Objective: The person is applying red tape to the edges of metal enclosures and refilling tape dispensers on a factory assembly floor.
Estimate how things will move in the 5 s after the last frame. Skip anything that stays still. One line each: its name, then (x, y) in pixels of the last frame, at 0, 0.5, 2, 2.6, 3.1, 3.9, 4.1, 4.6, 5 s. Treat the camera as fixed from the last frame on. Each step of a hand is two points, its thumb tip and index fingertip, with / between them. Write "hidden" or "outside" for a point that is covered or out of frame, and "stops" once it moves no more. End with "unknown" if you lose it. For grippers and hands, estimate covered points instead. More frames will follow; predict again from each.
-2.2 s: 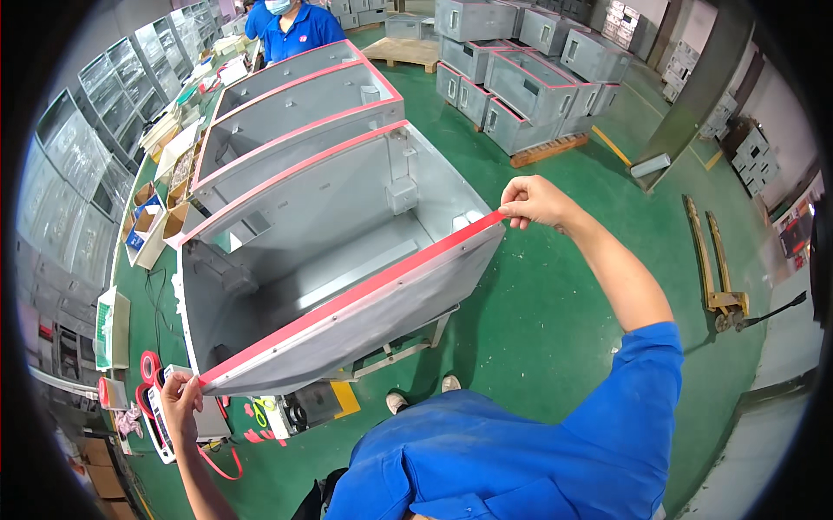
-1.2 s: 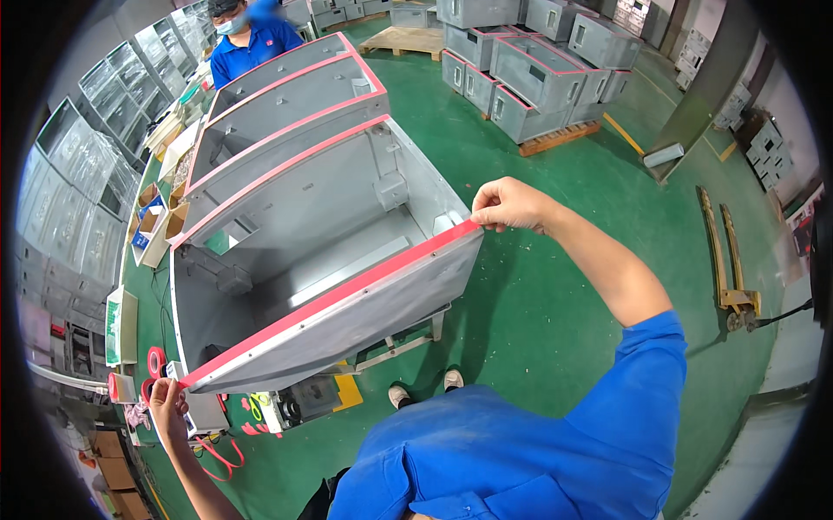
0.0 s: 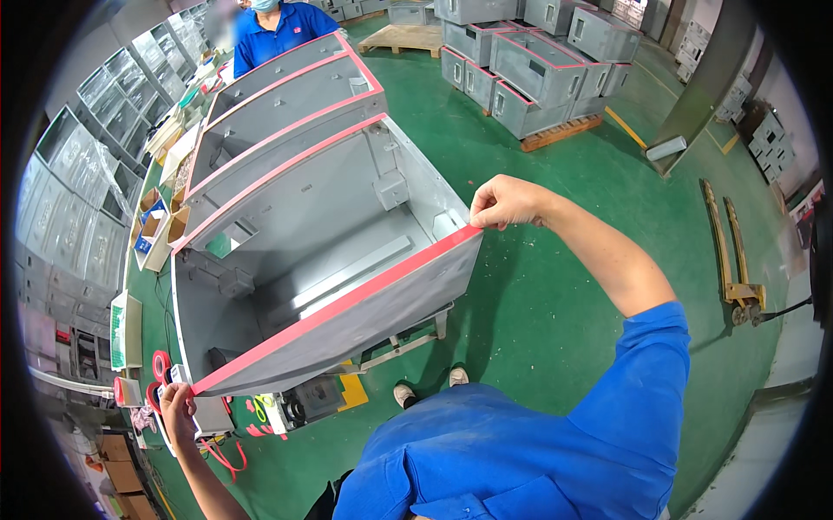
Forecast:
long red tape strip: (335, 308) (335, 309) (318, 319) (304, 325) (283, 338) (273, 345) (272, 345) (267, 345) (257, 355)
left hand: (180, 384)/(182, 389) (183, 385)/(183, 390) (187, 383)/(188, 388) (195, 381)/(192, 387) (200, 380)/(197, 385) (200, 379)/(201, 383) (201, 379)/(201, 383) (204, 378)/(201, 384) (205, 378)/(194, 369)
right hand: (474, 224)/(479, 224) (475, 225)/(480, 223) (480, 217)/(482, 215) (489, 213)/(490, 210) (379, 313)/(358, 281) (375, 313)/(351, 287) (374, 312)/(350, 286) (291, 364)/(264, 339) (280, 369)/(256, 346)

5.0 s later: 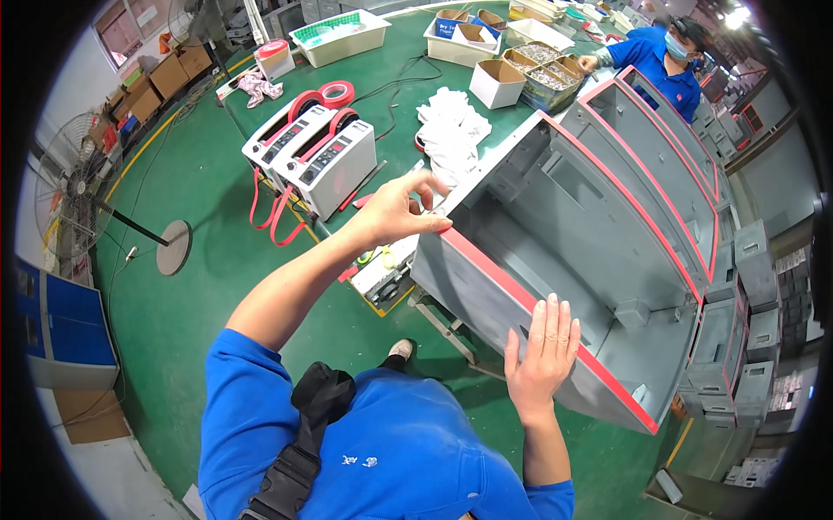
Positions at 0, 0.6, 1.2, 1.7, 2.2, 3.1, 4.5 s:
gray metal enclosure: (557, 273) (554, 285) (564, 296) (568, 305) stops
long red tape strip: (553, 326) (573, 345) (603, 375) (580, 396) (591, 404) stops
short red tape strip: (280, 227) (280, 227) (280, 227) (280, 227) (289, 212) (325, 336) (512, 268)
left hand: (444, 220)/(440, 194) (413, 226)/(435, 211) (459, 259)/(455, 258) (405, 318)/(432, 291) (299, 223)/(291, 215) (320, 321)/(320, 315) (529, 152)/(523, 153)
right hand: (514, 329)/(539, 301) (497, 325)/(528, 300) (663, 421)/(679, 410) (552, 398)/(587, 391) (359, 353)/(376, 342) (337, 353)/(348, 352) (492, 391)/(489, 396)

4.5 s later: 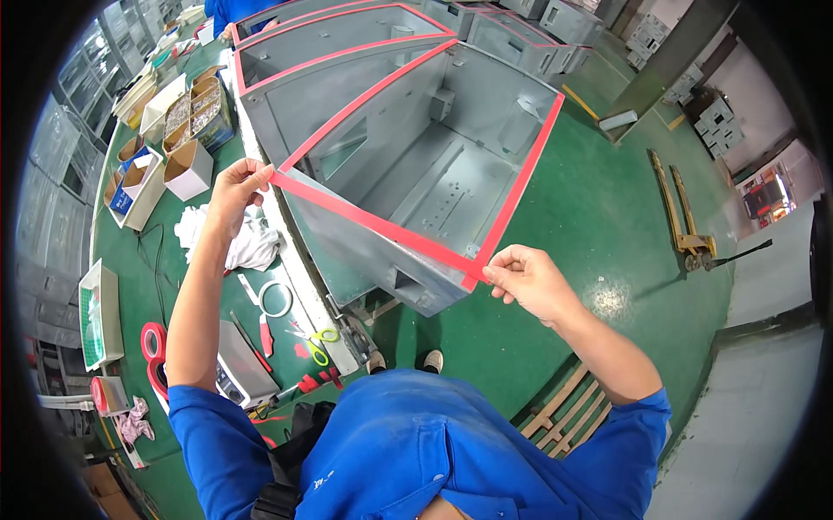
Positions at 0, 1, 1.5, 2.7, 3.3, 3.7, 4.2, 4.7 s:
short red tape strip: (377, 225) (373, 228) (377, 242) (374, 227) (375, 227) (377, 229) (371, 224) (369, 221)
right hand: (485, 271)/(488, 274) (475, 286)/(480, 286) (480, 297)/(483, 298) (474, 280)/(478, 283) (474, 280)/(480, 284) (486, 276)/(489, 268) (488, 302)/(482, 280) (497, 304)/(487, 287)

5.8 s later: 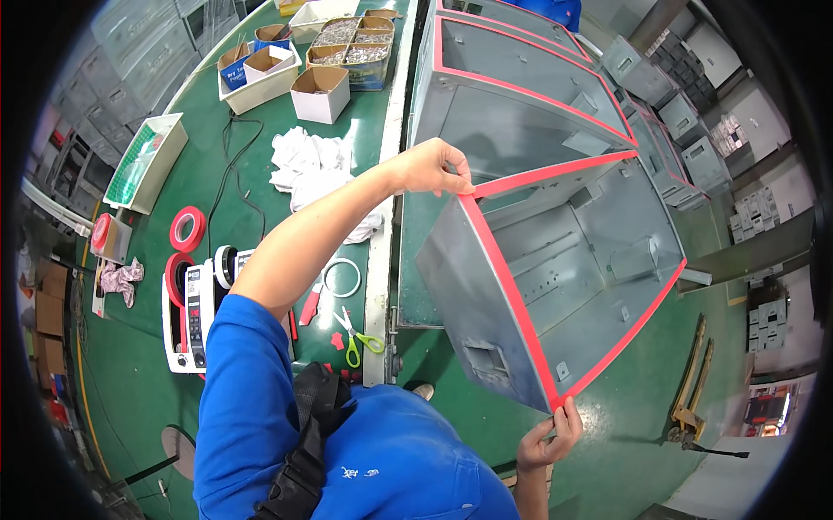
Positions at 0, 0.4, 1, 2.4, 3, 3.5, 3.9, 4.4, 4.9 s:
gray metal enclosure: (553, 273) (553, 273) (553, 273) (558, 253) (550, 245) (555, 256) (560, 261) (553, 243) (552, 248)
short red tape strip: (513, 296) (513, 298) (512, 302) (490, 301) (474, 292) (500, 310) (521, 327) (504, 315) (505, 292)
left hand: (470, 192)/(462, 189) (466, 196)/(459, 189) (469, 182)/(467, 185) (486, 336)/(509, 309) (443, 226)/(460, 190) (493, 349)/(517, 313) (533, 417)/(544, 391) (535, 410)/(547, 397) (538, 389)/(546, 378)
right hand: (557, 421)/(561, 409) (555, 422)/(561, 409) (562, 420)/(563, 410) (479, 223)/(447, 229) (586, 250)/(542, 244) (592, 278)/(551, 272) (568, 358)/(541, 334) (438, 287)/(429, 224) (540, 369)/(522, 317)

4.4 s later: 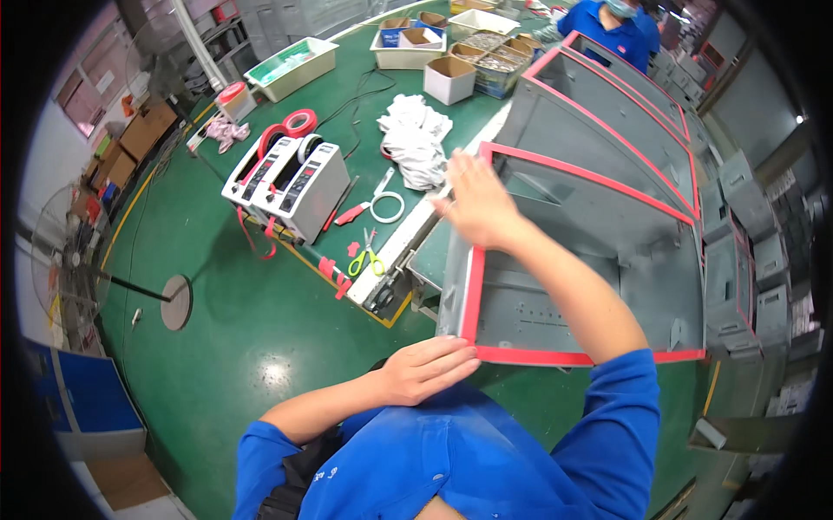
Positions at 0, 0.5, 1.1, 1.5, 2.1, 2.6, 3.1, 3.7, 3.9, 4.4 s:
gray metal enclosure: (573, 260) (568, 262) (557, 240) (557, 256) stops
short red tape strip: (478, 257) (482, 224) (470, 142) stops
short red tape strip: hidden hidden (279, 227) (284, 229) (285, 230) (291, 281) (469, 416) (640, 378) (668, 317) (672, 331)
left hand: (456, 371)/(473, 359) (470, 350)/(481, 333) (278, 227)/(268, 226) (286, 233)/(287, 236) (284, 236)/(285, 238) (284, 293)/(288, 292) (410, 411)/(414, 406) (558, 387)/(556, 386) (627, 352)/(631, 350) (656, 395)/(658, 390)
right hand: (435, 200)/(456, 160) (476, 310)/(483, 245) (517, 282)/(534, 239) (394, 277)/(390, 248) (308, 235)/(328, 214) (291, 268)/(303, 252) (524, 421)/(526, 417) (693, 372)/(693, 371) (697, 302)/(699, 299) (677, 294)/(681, 291)

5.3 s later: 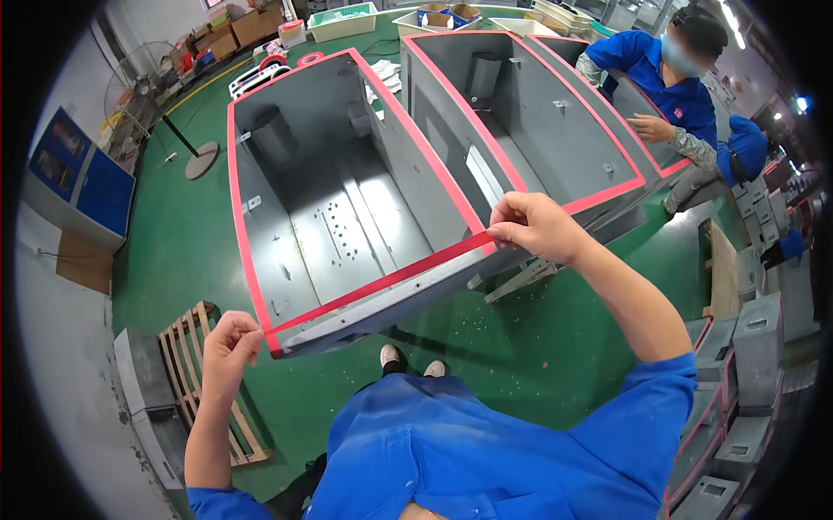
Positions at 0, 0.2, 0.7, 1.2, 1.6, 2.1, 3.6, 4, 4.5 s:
short red tape strip: (380, 283) (380, 289) (383, 294) (384, 296) (385, 295) (382, 299) (382, 302) (383, 304) (371, 309)
left hand: (258, 333)/(256, 331) (258, 332)/(257, 331) (264, 340)/(260, 344) (263, 341)/(260, 343) (264, 342)/(261, 344) (265, 342)/(263, 344) (284, 341)/(284, 344) (287, 343)/(285, 344) (273, 346)/(269, 326)

